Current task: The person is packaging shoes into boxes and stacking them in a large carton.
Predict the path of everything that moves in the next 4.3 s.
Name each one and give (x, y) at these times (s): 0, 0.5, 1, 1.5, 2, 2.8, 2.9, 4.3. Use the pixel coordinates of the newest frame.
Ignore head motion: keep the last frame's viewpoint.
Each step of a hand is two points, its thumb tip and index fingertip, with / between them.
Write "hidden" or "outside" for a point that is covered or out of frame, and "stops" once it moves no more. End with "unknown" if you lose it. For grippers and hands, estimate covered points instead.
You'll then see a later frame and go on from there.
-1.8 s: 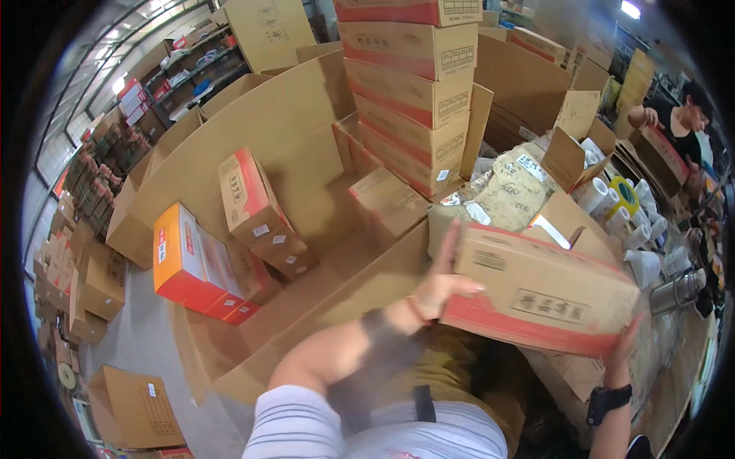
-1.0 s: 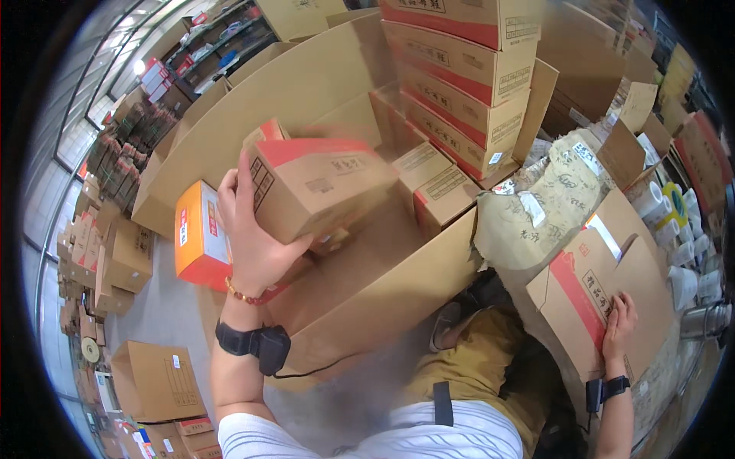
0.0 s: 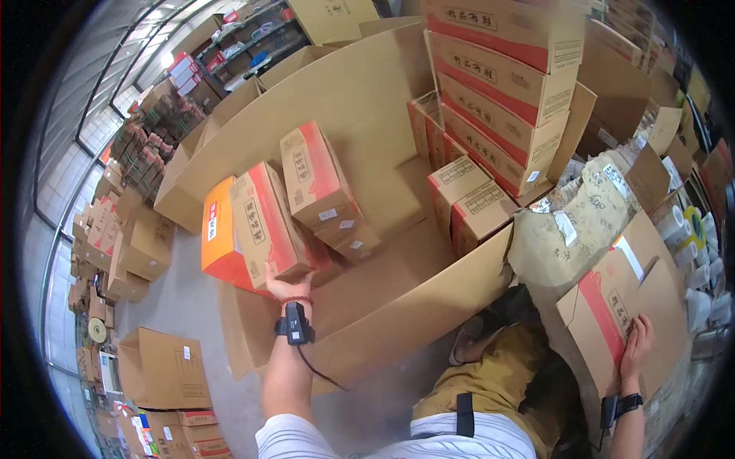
brown and red shoe box: (276, 227) (303, 248) (273, 253) (298, 251) stops
white label roll: (671, 227) (671, 227) (671, 227) (671, 227) (671, 227) (668, 219) (672, 216) (590, 343)
left hand: (263, 261)/(280, 253) (300, 269)/(316, 269) (274, 273)/(283, 270) (520, 261)/(524, 239) (599, 286)/(609, 250) (601, 285)/(610, 250) (601, 286)/(609, 252) (588, 341)/(593, 326)
right hand: (636, 330)/(637, 320) (639, 330)/(641, 321) (622, 331)/(629, 319) (626, 335)/(635, 323) (632, 326)/(639, 315) (668, 227)/(671, 223) (669, 225)/(671, 221) (613, 354)/(619, 345)

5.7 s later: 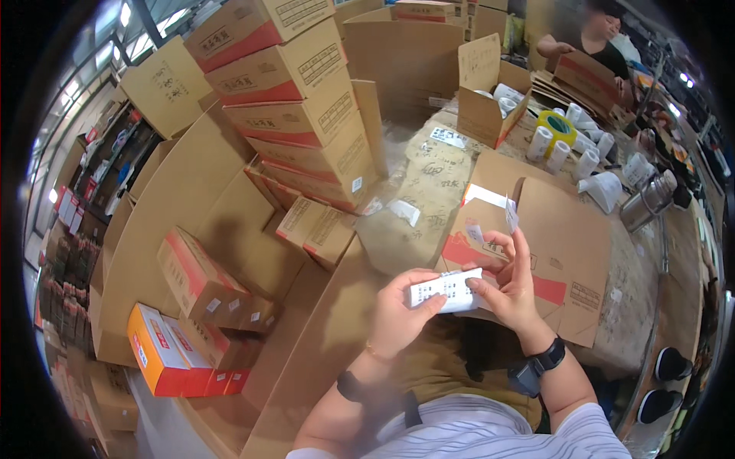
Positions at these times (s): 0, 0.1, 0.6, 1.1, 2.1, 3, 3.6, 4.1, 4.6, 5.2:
white label roll: (444, 293) (435, 296) (418, 284) (390, 275) (318, 287) (299, 284) (515, 143) (518, 135) stops
white label sticker: hidden hidden hidden (370, 246) (294, 28) stops
white label sticker: hidden hidden hidden hidden (357, 37) (326, 108) stops
white label sticker: hidden hidden hidden hidden (370, 56) (344, 156) stops
left hand: (438, 291)/(435, 274) (432, 293)/(429, 278) (419, 286)/(414, 271) (392, 276)/(386, 258) (318, 293)/(312, 283) (295, 289)/(284, 283) (414, 302)/(407, 274) (431, 295)/(430, 273) (457, 277)/(452, 239) (534, 264)/(537, 239)
right hand: (474, 282)/(511, 224) (466, 286)/(490, 229) (440, 271)/(462, 210) (414, 267)/(378, 259) (327, 65)/(378, 46) (357, 191)/(357, 187) (518, 155)/(521, 154) (536, 213)/(535, 203) (567, 323)/(589, 298) (697, 300)/(704, 289)

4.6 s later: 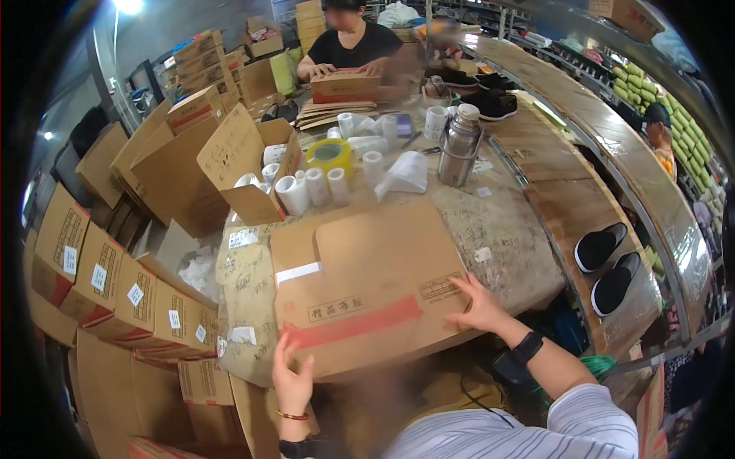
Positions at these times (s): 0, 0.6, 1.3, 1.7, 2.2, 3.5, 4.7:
left hand: (315, 361)/(288, 334) (372, 301)/(360, 279) (377, 293)/(361, 270) (377, 295)/(362, 272) (378, 293)/(363, 273) outside/(395, 449) outside
right hand: (449, 316)/(457, 279) (568, 212)/(569, 196) unknown

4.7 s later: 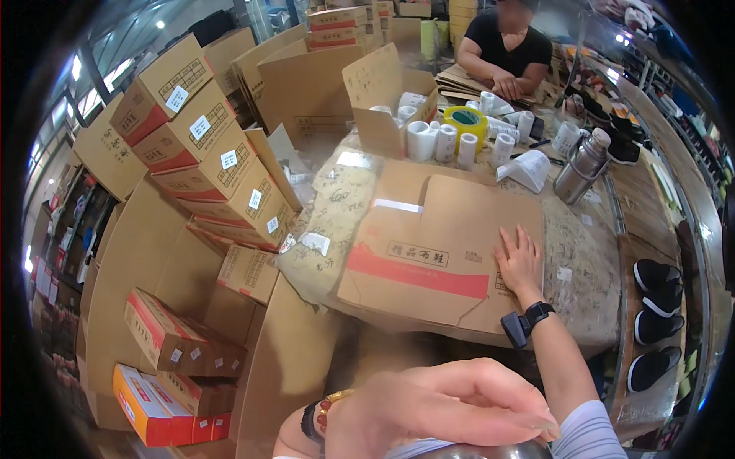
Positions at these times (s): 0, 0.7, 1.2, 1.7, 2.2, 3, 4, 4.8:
steel thermos cup lid: (482, 451) hidden hidden hidden hidden hidden (635, 212) (601, 145)
left hand: outside/(521, 424) outside/(492, 456) unknown

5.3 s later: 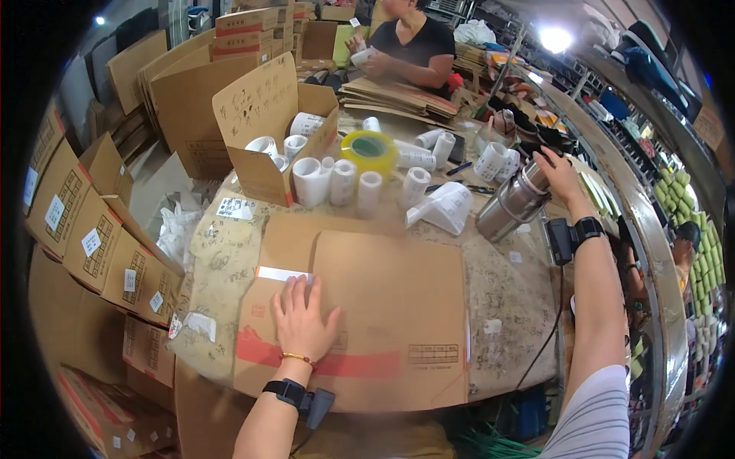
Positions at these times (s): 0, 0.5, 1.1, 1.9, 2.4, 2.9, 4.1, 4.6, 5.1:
right hand: (532, 165)/(539, 152) (535, 166)/(546, 154) (560, 162)/(566, 141) unknown

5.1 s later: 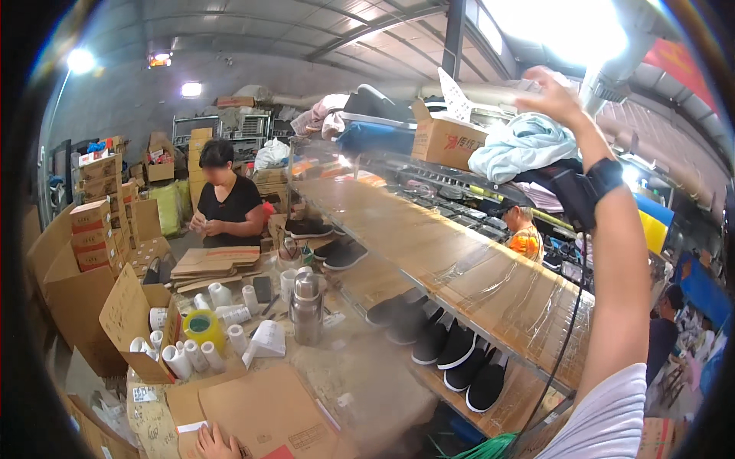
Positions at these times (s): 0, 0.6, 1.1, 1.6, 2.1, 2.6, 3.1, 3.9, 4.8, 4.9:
light blue garment: (523, 146) (520, 108) (447, 107) (462, 107) stops
dark blue cloth bag: (551, 174) (551, 174) (551, 174) (551, 174) (532, 152) (541, 151) (545, 152) (535, 148) (546, 148) (541, 146)
right hand: (518, 111)/(523, 81) (541, 109)/(548, 93) (455, 104)/(459, 99) (535, 101)/(537, 111) (541, 148)/(539, 124) (529, 171)/(536, 166) (533, 171)/(536, 165) (546, 148)/(546, 143) (538, 145)/(540, 142) (537, 140)/(541, 136)

